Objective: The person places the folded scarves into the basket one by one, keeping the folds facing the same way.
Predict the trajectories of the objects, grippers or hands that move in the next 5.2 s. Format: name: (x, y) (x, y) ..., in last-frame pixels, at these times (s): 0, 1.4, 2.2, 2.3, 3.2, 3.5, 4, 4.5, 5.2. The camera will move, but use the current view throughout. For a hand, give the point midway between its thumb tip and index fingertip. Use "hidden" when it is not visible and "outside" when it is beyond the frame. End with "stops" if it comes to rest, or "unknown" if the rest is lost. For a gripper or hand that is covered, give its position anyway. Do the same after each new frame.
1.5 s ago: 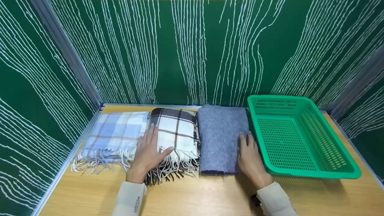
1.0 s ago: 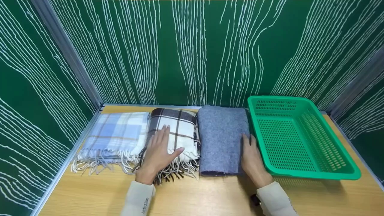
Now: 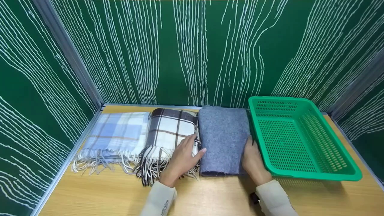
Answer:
folded gray wool scarf: (223, 141) (224, 142) (223, 144) (223, 144) (222, 148) (222, 149) (221, 150) (221, 150) (225, 148)
right hand: (257, 141) (256, 146) (253, 145) (252, 146) (250, 146) (250, 144) (253, 143) (255, 139) (259, 133)

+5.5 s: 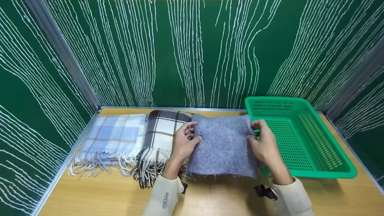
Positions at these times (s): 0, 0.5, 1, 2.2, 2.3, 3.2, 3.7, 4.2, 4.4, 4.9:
folded gray wool scarf: (223, 145) (226, 140) (230, 134) (248, 122) (249, 122) (278, 122) (291, 125) (299, 128) (299, 132) (286, 141)
left hand: (207, 129) (209, 123) (211, 117) (226, 107) (228, 107) (255, 111) (267, 117) (276, 121) (279, 125) (276, 135)
right hand: (257, 129) (262, 123) (268, 117) (288, 105) (291, 104) (323, 106) (336, 111) (345, 113) (341, 117) (319, 134)

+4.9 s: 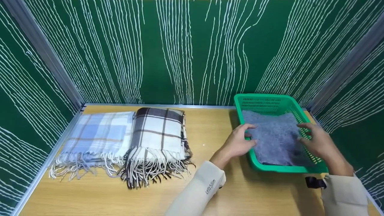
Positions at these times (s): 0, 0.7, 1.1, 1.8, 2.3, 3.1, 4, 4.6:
left hand: (265, 132) (243, 131) (228, 130) (208, 130) (193, 130) (173, 130) (150, 132) (146, 137)
right hand: (305, 130) (293, 128) (282, 124) (262, 125) (244, 130) (223, 137) (212, 139) (207, 138)

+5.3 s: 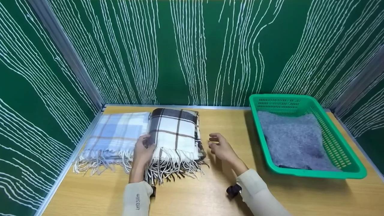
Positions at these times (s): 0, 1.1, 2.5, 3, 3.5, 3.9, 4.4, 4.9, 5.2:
brown and white plaid fringed scarf: (173, 139) (175, 140) (181, 145) (182, 146) (184, 148) (184, 148) (185, 150) stops
left hand: (160, 138) (161, 141) (167, 146) (168, 147) (169, 149) (170, 146) stops
right hand: (217, 138) (216, 137) (213, 141) (213, 144) (211, 145) (212, 145) (213, 145) stops

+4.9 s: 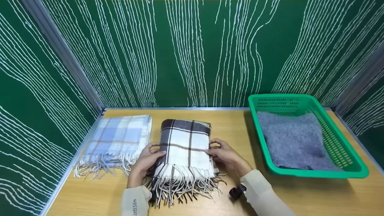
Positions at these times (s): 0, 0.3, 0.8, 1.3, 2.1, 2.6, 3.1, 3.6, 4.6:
brown and white plaid fringed scarf: (185, 153) (186, 154) (187, 154) (189, 154) (191, 155) (194, 153) (199, 150) (204, 148) (214, 143)
left hand: (171, 147) (172, 148) (174, 149) (178, 148) (179, 150) (181, 147) (185, 144) (189, 141) (198, 137)
right hand: (214, 147) (214, 149) (215, 150) (217, 150) (218, 152) (222, 147) (227, 144) (233, 140) (244, 136)

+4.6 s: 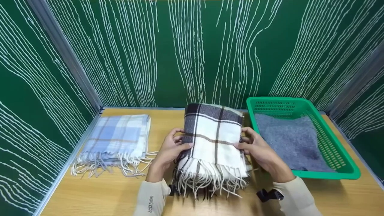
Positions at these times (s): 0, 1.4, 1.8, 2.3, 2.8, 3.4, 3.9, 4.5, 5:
brown and white plaid fringed scarf: (212, 143) (235, 140) (242, 140) (252, 139) (264, 136) (277, 136) (286, 135) (296, 132) (304, 130)
left hand: (197, 137) (218, 133) (224, 133) (233, 132) (243, 130) (255, 129) (262, 128) (271, 127) (279, 129)
right hand: (242, 137) (267, 132) (274, 132) (285, 131) (299, 129) (315, 127) (324, 125) (335, 123) (342, 120)

